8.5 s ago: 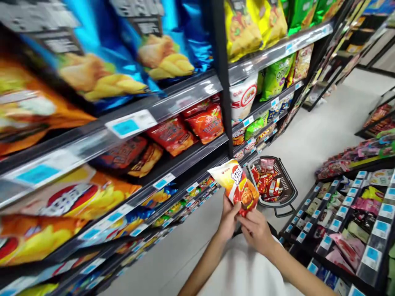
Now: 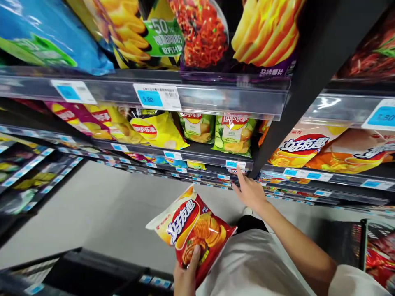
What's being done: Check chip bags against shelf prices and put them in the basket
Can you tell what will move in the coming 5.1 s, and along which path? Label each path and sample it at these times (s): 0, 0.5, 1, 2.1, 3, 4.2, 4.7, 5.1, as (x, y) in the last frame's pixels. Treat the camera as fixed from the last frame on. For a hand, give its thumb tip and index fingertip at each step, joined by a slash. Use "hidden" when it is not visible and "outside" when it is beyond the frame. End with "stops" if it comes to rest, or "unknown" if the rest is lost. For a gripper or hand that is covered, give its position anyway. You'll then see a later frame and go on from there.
red and cream Haoyouqu chip bag: (193, 233) hidden hidden (271, 237) (261, 238) (296, 233) (304, 230) (315, 234)
right hand: (234, 184)/(236, 165) (224, 184)/(234, 166) (281, 188)/(300, 175) (334, 195)/(342, 179) (358, 198)/(383, 181) (300, 248)/(299, 248) (312, 242)/(309, 243) (325, 247)/(320, 247)

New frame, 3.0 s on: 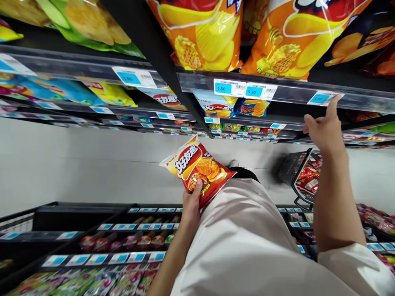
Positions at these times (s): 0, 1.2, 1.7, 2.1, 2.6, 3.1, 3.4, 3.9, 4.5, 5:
red and cream Haoyouqu chip bag: (197, 169) (237, 162) (249, 159) (260, 161) (279, 167) (281, 162) (286, 159) stops
left hand: (202, 178)/(201, 175) (214, 138)/(212, 129) (221, 137)/(219, 123) unknown
right hand: (307, 120)/(342, 95) (235, 173)/(239, 173) (250, 168)/(251, 169) (263, 170)/(262, 171) (281, 175)/(279, 175) (283, 170)/(281, 170) (287, 168)/(284, 167) (288, 163)/(286, 163) (287, 161)/(283, 163) (286, 164)/(282, 165)

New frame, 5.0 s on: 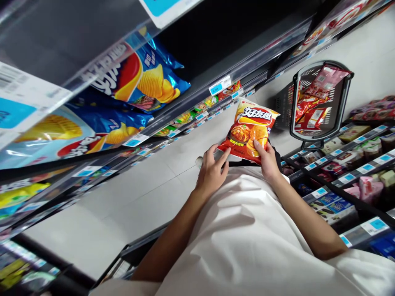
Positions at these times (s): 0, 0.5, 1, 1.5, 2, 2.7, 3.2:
red and cream Haoyouqu chip bag: (250, 131) (250, 133) (250, 133) (250, 134) (250, 130) (292, 103) (263, 76)
left hand: (226, 162)/(230, 149) (227, 162)/(232, 149) (227, 163)/(231, 150) (227, 163)/(231, 152) (227, 160)/(229, 152) (284, 121)/(265, 119) (271, 86)/(247, 88)
right hand: (254, 141)/(255, 141) (255, 142)/(255, 141) (254, 143)/(256, 141) (252, 143)/(255, 140) (251, 146)/(254, 138) (301, 133)/(302, 113) (278, 129)/(269, 128)

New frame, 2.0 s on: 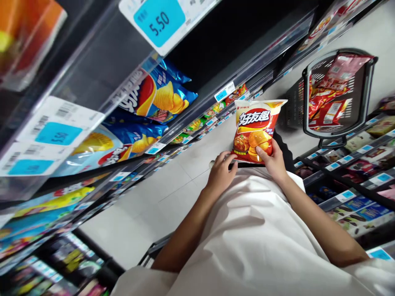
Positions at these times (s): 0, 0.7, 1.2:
red and cream Haoyouqu chip bag: (256, 131) (297, 100) (265, 76)
left hand: (235, 162)/(237, 154) (290, 118)/(270, 119) (273, 85)/(249, 90)
right hand: (257, 147)/(261, 138) (310, 130)/(311, 109) (287, 128)/(278, 127)

